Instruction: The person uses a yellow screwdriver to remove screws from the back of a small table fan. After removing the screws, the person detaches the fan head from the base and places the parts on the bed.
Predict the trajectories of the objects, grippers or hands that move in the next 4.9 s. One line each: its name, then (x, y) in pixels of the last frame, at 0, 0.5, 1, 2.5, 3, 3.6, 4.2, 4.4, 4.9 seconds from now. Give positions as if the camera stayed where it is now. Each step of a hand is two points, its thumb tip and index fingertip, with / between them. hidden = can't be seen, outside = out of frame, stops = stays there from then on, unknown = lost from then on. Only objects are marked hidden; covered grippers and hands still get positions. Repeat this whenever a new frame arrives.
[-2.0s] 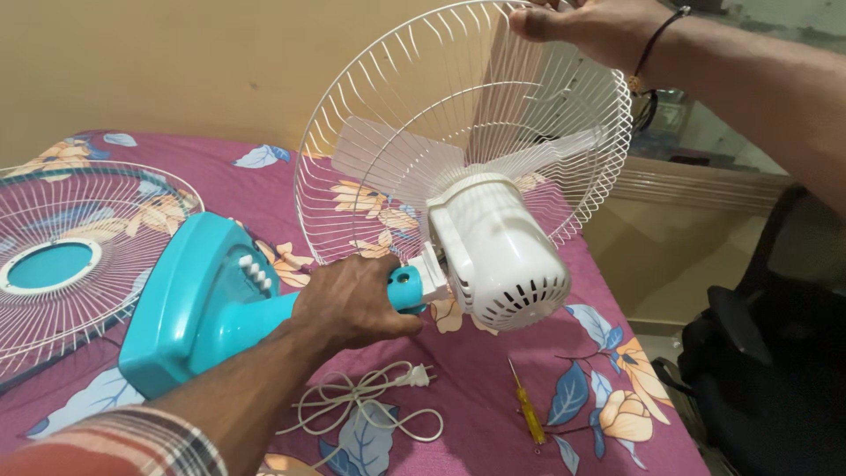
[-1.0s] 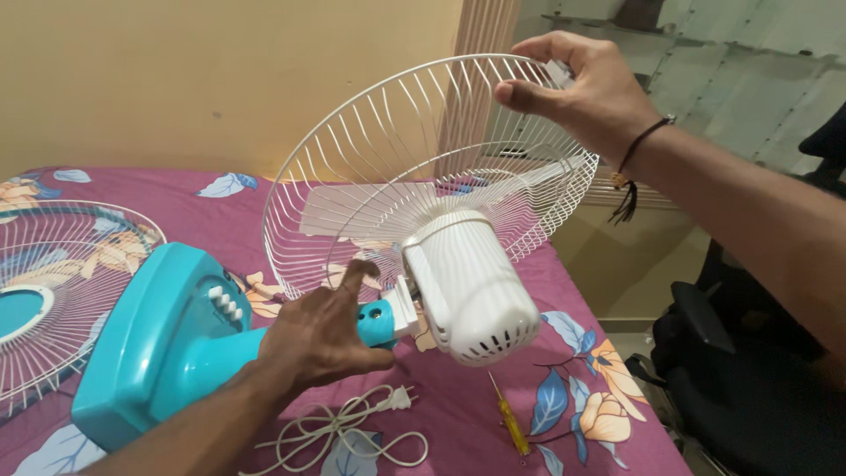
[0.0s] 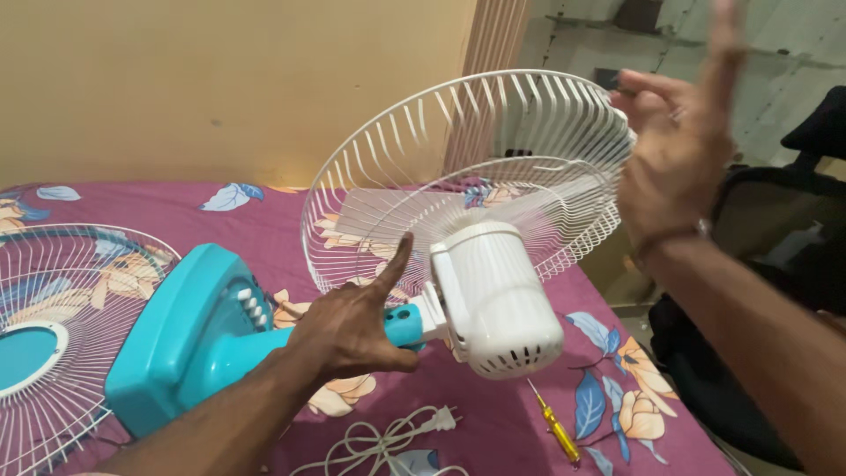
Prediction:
teal and white table fan: (420, 315) (427, 335) (418, 362) (409, 373) (399, 372) (395, 373) (396, 375) (394, 376) (402, 386)
small white screw knob: (611, 147) (677, 259) (634, 371) (429, 377) (399, 375) (416, 378) (407, 384) (405, 385) (398, 390)
left hand: (409, 363)/(400, 234) (407, 380)/(403, 310) (414, 413)/(406, 355) (358, 447)/(335, 385) (357, 448)/(343, 393) (365, 440)/(339, 388) (356, 450)/(338, 386) (354, 454)/(334, 386) (361, 468)/(341, 357)
right hand: (641, 96)/(678, 27) (653, 222)/(693, 217) (613, 379)/(637, 337) (436, 389)/(432, 374) (413, 390)/(405, 370) (398, 381)/(407, 366) (394, 406)/(409, 377) (404, 393)/(404, 374) (419, 401)/(416, 371)

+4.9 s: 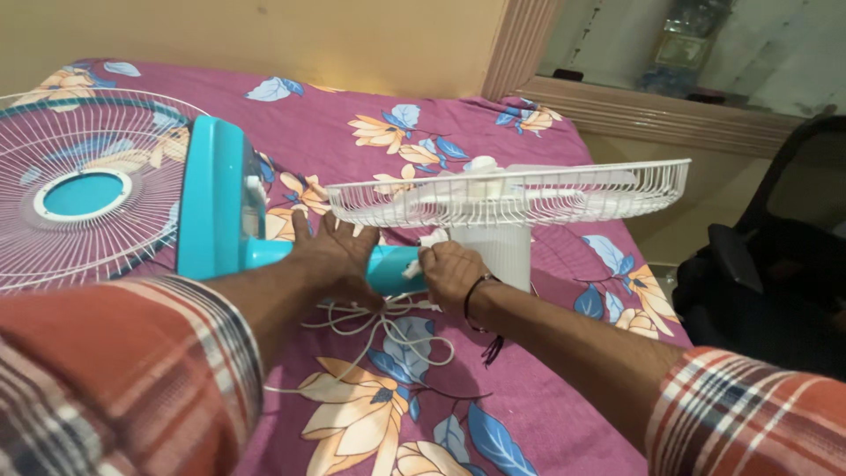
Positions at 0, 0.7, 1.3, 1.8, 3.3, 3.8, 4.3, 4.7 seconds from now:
small white screw knob: (414, 268) hidden hidden (418, 260) (416, 257) (415, 257) (423, 250) (423, 252)
left hand: (377, 312)/(367, 229) (377, 305)/(368, 238) (378, 298)/(366, 244) (377, 301)/(363, 251) (390, 300)/(359, 255) (381, 298)/(358, 256) stops
right hand: (430, 279)/(431, 256) (441, 272)/(388, 240) (421, 262)/(413, 248) (412, 267)/(424, 251) (430, 270)/(427, 253) (421, 251)/(416, 280) (428, 275)/(405, 247) (414, 251)/(431, 243)

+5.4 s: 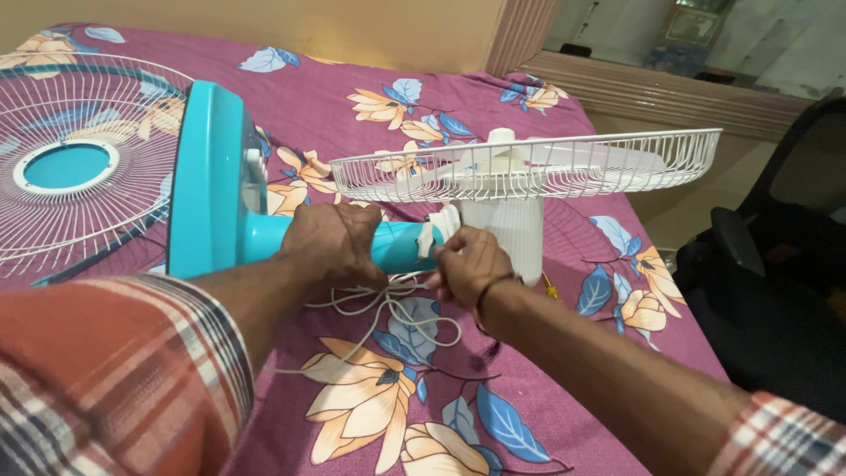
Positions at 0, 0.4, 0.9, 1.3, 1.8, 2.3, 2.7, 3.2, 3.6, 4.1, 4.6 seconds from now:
right hand: (439, 245)/(439, 253) (442, 265)/(401, 231) (419, 224)/(440, 217) (426, 221)/(428, 237) (443, 251)/(410, 214) (412, 248)/(416, 237) (428, 216)/(427, 243) (433, 252)/(414, 225) (409, 222)/(435, 216) (439, 224)/(439, 235) (424, 247)/(444, 249)

